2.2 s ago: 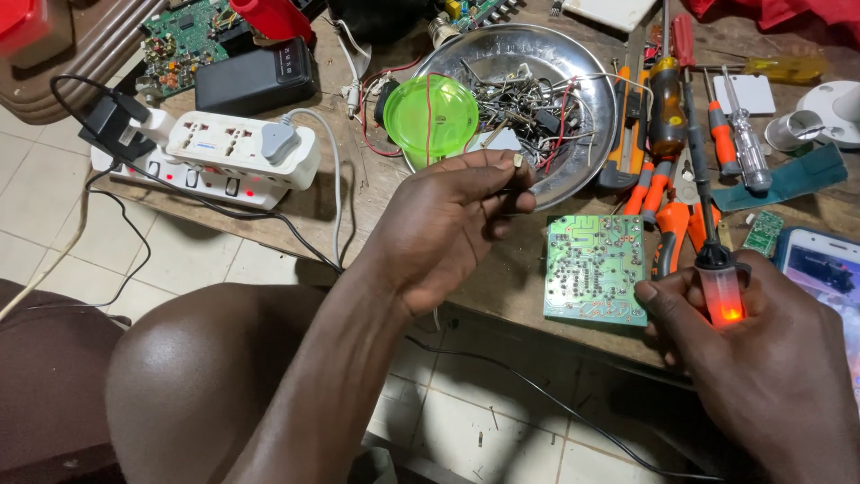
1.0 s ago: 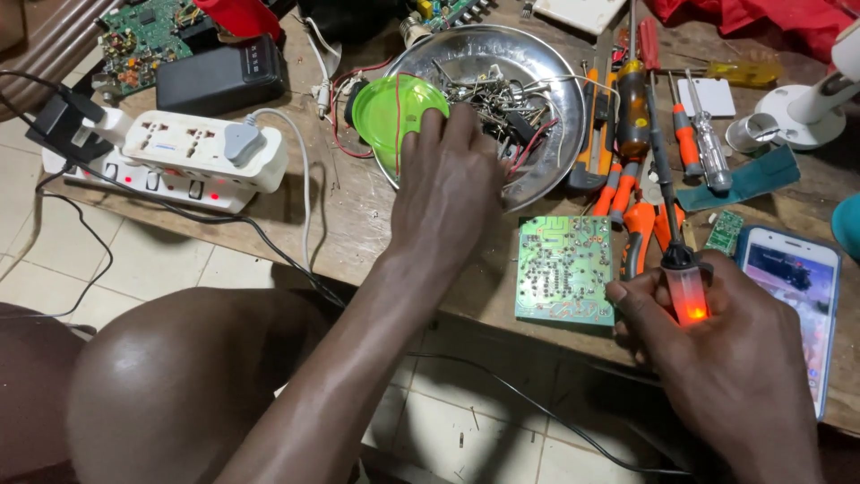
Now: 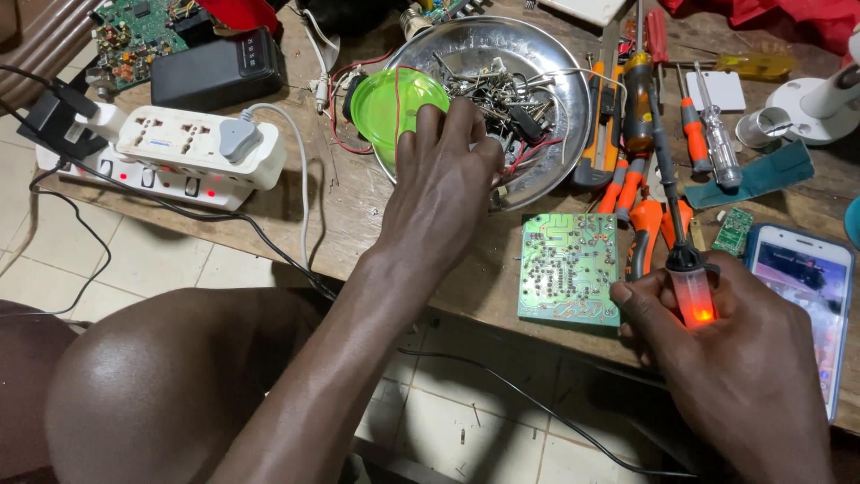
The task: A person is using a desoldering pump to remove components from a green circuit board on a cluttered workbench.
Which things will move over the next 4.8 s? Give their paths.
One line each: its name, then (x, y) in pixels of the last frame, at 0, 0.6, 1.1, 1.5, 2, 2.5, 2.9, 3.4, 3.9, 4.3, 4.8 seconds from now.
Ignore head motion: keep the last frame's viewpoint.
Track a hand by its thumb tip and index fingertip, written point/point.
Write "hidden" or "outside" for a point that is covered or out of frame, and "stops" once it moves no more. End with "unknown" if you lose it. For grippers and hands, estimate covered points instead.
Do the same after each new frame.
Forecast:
square green circuit board: (567, 268) (567, 268) (567, 268) (567, 268) (567, 268) (597, 272) (618, 237) (611, 223) (579, 239) (591, 255) (616, 269)
soldering iron with glowing red handle: (684, 261) (686, 260) (699, 257) (754, 256) (806, 247) (818, 246) (835, 244) outside (853, 246) (786, 253) (733, 268)
tiny resistor with wire leads: hidden hidden hidden (625, 274) (665, 271) (678, 276) (687, 266) (705, 269) (705, 283) (682, 284) (653, 285)
left hand: (483, 180)/(478, 180) (479, 172)/(485, 179) (544, 173)/(547, 171) (611, 278)/(601, 263) (576, 316)/(587, 257) (545, 318)/(573, 279) (572, 251)/(586, 231) (572, 230)/(561, 228) (558, 225)/(506, 192) (579, 237)/(554, 208) (598, 281)/(625, 264)
right hand: (627, 286)/(650, 309) (627, 285)/(650, 307) (628, 279)/(649, 295) (635, 284)/(633, 283) (681, 269)/(676, 284) (691, 267)/(692, 289) (687, 266)/(694, 280) (700, 282)/(794, 302) (678, 287)/(735, 301) (640, 297)/(669, 303) (622, 305)/(658, 298)

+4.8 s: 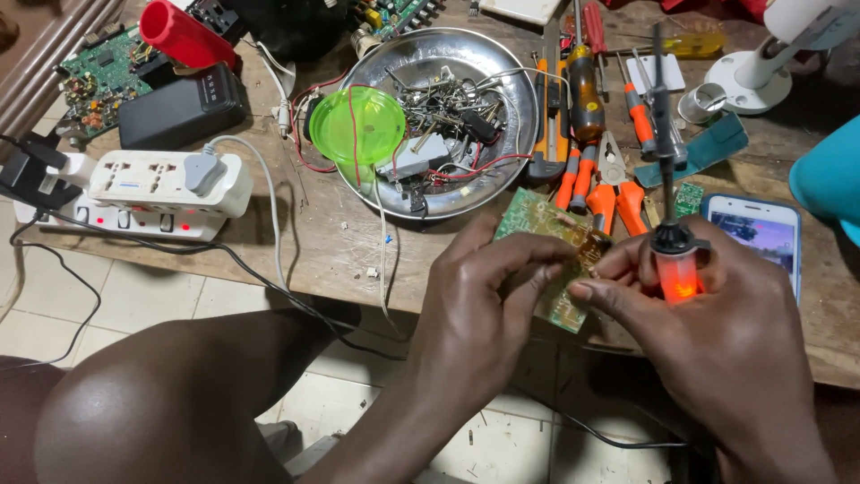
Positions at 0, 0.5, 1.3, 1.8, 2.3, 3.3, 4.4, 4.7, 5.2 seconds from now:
square green circuit board: (548, 255) (559, 244) (577, 252) (576, 260) (570, 265) (540, 253) (538, 254) (551, 261) (551, 263)
soldering iron with glowing red handle: (672, 241) (663, 248) (665, 243) (681, 246) (634, 262) (636, 267) (651, 267) (729, 240) (716, 252)
tiny resistor with wire leads: (601, 266) (572, 270) (572, 265) (577, 262) (564, 272) (553, 270) (562, 259) (610, 243) (602, 244)
left hand: (547, 269)/(570, 249) (553, 266)/(563, 261) (559, 260)/(565, 268) (563, 261)/(569, 273) (553, 267)/(562, 288) (540, 253)/(548, 265) (551, 259)/(552, 271) (556, 270)/(552, 264) (560, 272)/(549, 266)
right hand: (577, 288)/(609, 278) (579, 288)/(599, 278) (579, 274)/(648, 298) (586, 267)/(645, 303) (575, 277)/(580, 262) (563, 279)/(577, 270) (577, 270)/(596, 275) (624, 250)/(674, 296) (616, 241)/(647, 278)

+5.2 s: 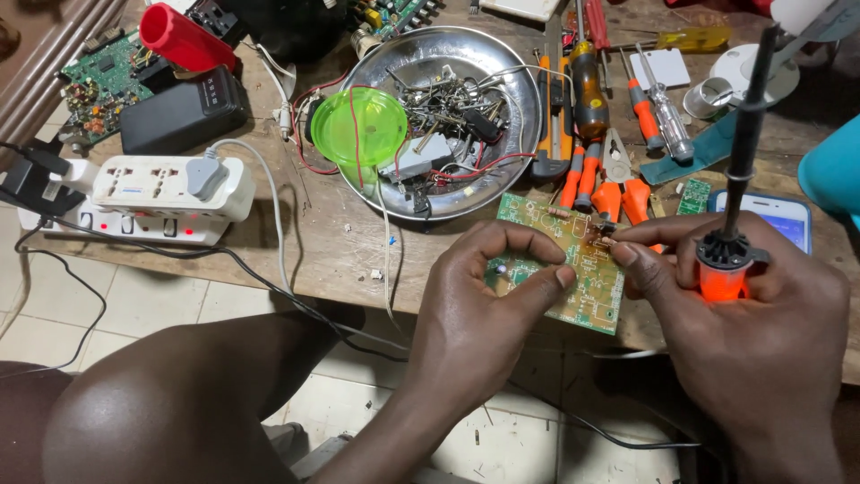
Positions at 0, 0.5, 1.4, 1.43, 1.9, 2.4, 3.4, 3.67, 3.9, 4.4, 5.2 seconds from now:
square green circuit board: (556, 263) (557, 263) (560, 265) (560, 265) (560, 265) (555, 264) (562, 259) (563, 256) (566, 261) (543, 282) (536, 284)
soldering iron with glowing red handle: (726, 249) (714, 253) (762, 237) (762, 236) (764, 238) (742, 252) (739, 259) (745, 252) (747, 256) (701, 269) (668, 282)
tiny resistor with wire leads: (607, 242) (601, 240) (620, 236) (620, 236) (619, 235) (611, 238) (614, 238) (615, 233) (616, 235) (588, 256) (571, 259)
left hand: (565, 271)/(554, 265) (568, 271)/(556, 265) (574, 274)/(524, 191) (575, 274)/(524, 191) (577, 275)/(523, 192) (567, 273)/(529, 192) (571, 274)/(526, 179) (574, 274)/(529, 182) (576, 276)/(526, 187) (544, 257)/(512, 217) (536, 258)/(512, 228)
right hand: (622, 239)/(654, 276) (618, 241)/(662, 283) (644, 235)/(694, 291) (643, 233)/(693, 291) (644, 230)/(699, 297) (633, 235)/(683, 298) (635, 234)/(669, 285) (633, 235)/(682, 283) (635, 234)/(686, 292) (602, 257)/(622, 271) (588, 264)/(602, 249)

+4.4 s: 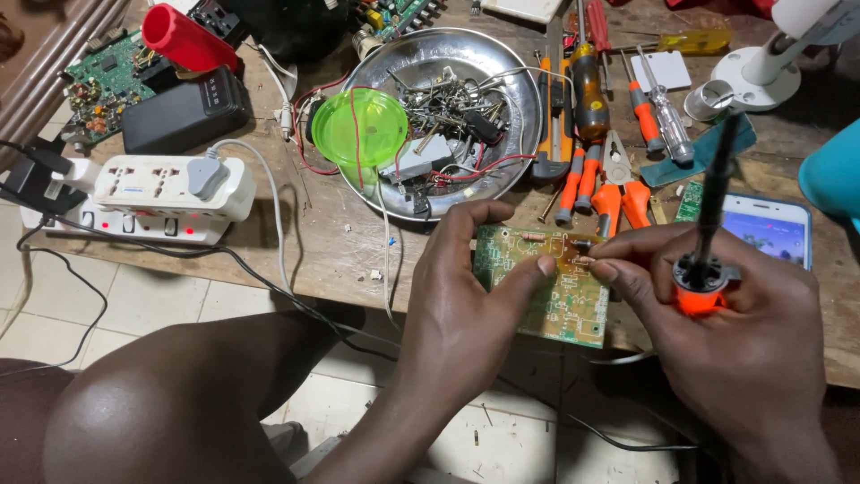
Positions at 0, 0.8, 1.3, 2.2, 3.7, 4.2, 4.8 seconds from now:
square green circuit board: (542, 285) (534, 287) (531, 286) (538, 290) (553, 270) (574, 247) (557, 234)
soldering iron with glowing red handle: (699, 273) (666, 286) (657, 293) (646, 280) (741, 236) (740, 241) (719, 249)
tiny resistor with wire leads: (586, 259) (570, 263) (565, 262) (565, 259) hidden hidden hidden
left hand: (542, 260)/(510, 220) (534, 261)/(511, 231) (542, 256)/(510, 231) (535, 256)/(522, 232) (544, 244)/(542, 236) (533, 244)/(543, 212) (510, 235)/(519, 204)
right hand: (600, 261)/(620, 275) (586, 267)/(600, 253) (586, 270)/(609, 266) (576, 272)/(605, 278) (597, 262)/(651, 283) (598, 268)/(647, 288) (587, 263)/(630, 299)

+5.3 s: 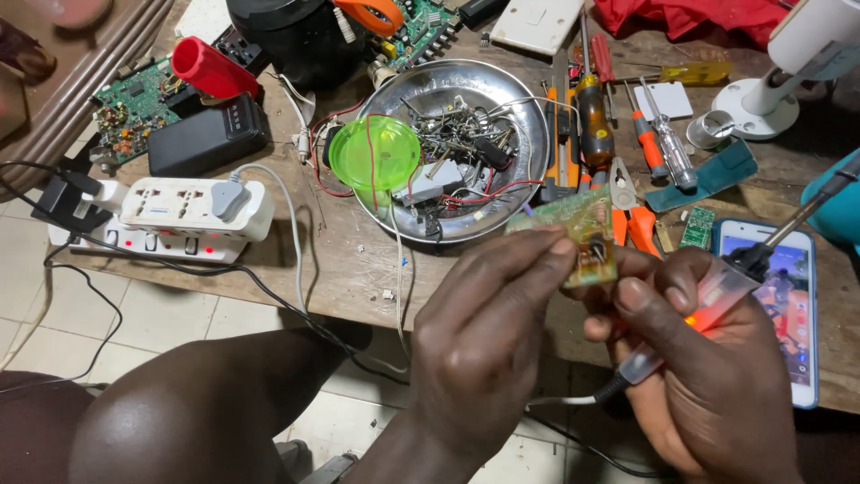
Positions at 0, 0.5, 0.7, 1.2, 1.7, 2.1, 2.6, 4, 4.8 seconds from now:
square green circuit board: (564, 242) (561, 238) (564, 235) (533, 253) (448, 207) (450, 208) (454, 208) (452, 215) (449, 216)
soldering iron with glowing red handle: (746, 263) (753, 266) (756, 267) (716, 279) (609, 285) (577, 296) (573, 298) (575, 310) (578, 314)
left hand: (541, 278)/(571, 248) (564, 315)/(584, 270) (559, 307)/(574, 266) (512, 249)/(503, 228) (431, 199)/(412, 191) (432, 200)/(415, 196) (440, 203)/(424, 199) (445, 212)/(426, 206) (446, 215)/(430, 213)
right hand: (624, 296)/(671, 310) (624, 316)/(679, 317) (624, 312)/(677, 317) (613, 306)/(633, 325) (603, 314)/(582, 289) (574, 331)/(575, 308) (570, 330)/(574, 320) (571, 332)/(549, 338) (572, 337)/(567, 365)

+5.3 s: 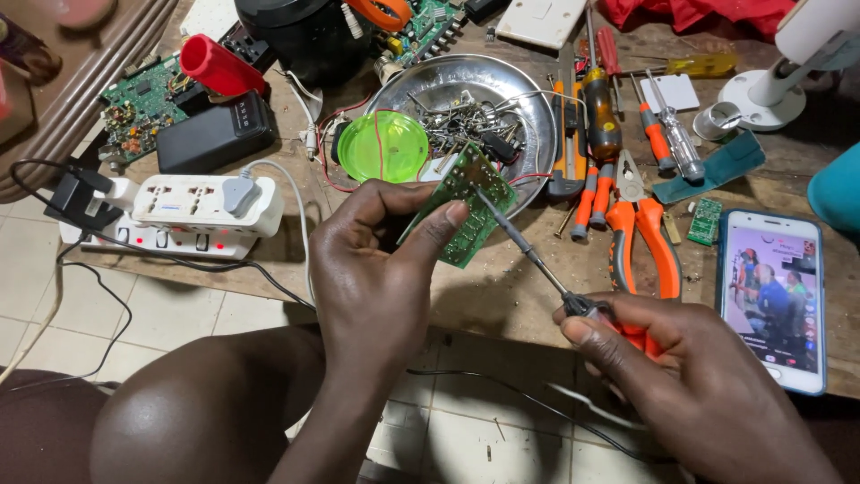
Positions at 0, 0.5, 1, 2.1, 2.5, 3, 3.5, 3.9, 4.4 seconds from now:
left hand: (457, 205)/(439, 204) (455, 200)/(438, 203) (453, 202)/(438, 204) (455, 204)/(441, 208) (455, 205)/(441, 206) (453, 204)/(440, 206) (451, 198)/(431, 197) (450, 195)/(439, 188) (447, 191)/(440, 184)
right hand: (570, 327)/(556, 349) (569, 325)/(544, 336) (570, 327)/(564, 357) (567, 330)/(546, 345) (574, 330)/(547, 309) (569, 328)/(546, 312) (573, 328)/(560, 361) (573, 326)/(560, 368) (573, 324)/(574, 376)

